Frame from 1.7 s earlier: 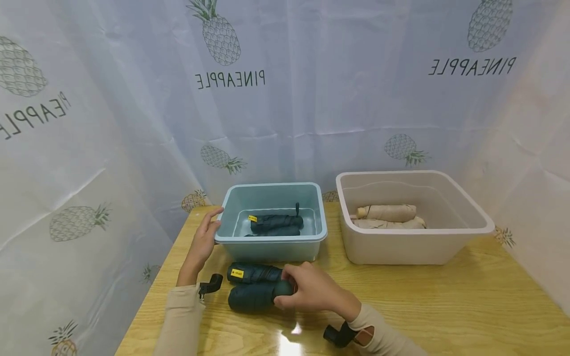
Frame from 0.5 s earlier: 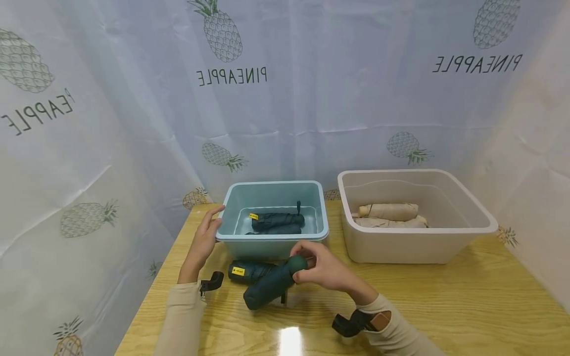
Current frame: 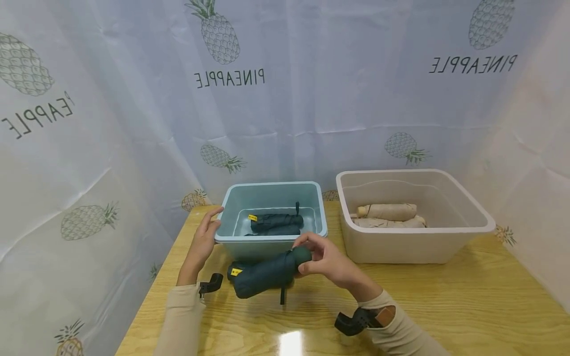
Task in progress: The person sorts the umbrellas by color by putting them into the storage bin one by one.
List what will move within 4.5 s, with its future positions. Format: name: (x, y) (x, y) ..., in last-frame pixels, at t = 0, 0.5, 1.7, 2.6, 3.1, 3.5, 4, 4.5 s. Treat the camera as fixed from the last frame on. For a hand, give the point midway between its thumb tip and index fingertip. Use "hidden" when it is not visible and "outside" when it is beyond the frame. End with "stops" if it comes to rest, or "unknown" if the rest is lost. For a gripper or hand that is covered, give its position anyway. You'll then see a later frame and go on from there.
dark green folded umbrella: (271, 273) (277, 254) (284, 224) (280, 206) (280, 211) (276, 216) (278, 221) (284, 221)
right hand: (295, 263) (304, 251) (310, 223) (301, 202) (292, 203) (286, 206) (285, 208) (288, 202)

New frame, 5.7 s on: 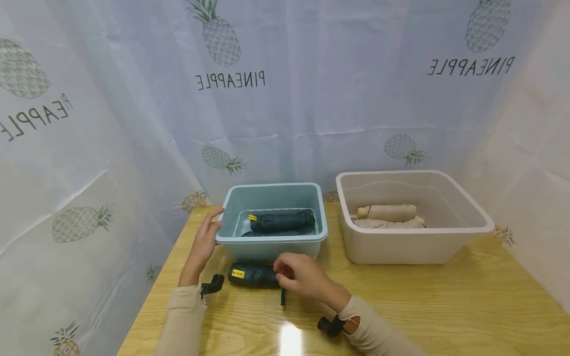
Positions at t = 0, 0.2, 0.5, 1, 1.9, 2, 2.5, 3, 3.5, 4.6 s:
dark green folded umbrella with yellow tag: (260, 276) (260, 276) (260, 276) (261, 275) (263, 274) (264, 274) (269, 278) (273, 281) (279, 279) (280, 244)
right hand: (276, 275) (281, 272) (283, 275) (282, 284) (278, 277) (277, 276) (281, 273) (284, 279) (286, 271) (306, 240)

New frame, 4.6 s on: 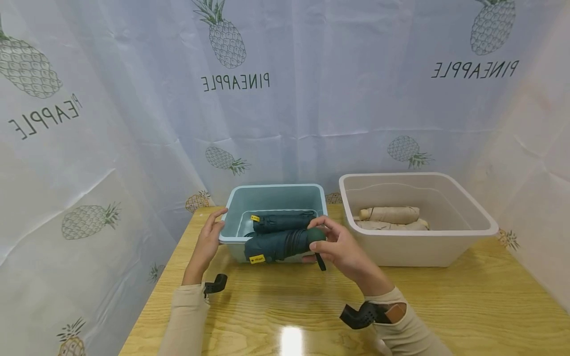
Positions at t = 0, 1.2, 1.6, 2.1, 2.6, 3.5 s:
dark green folded umbrella with yellow tag: (284, 244) (288, 206) (287, 203) (286, 201) (285, 204) (291, 208)
right hand: (309, 241) (310, 203) (307, 200) (300, 195) (295, 197) (305, 194)

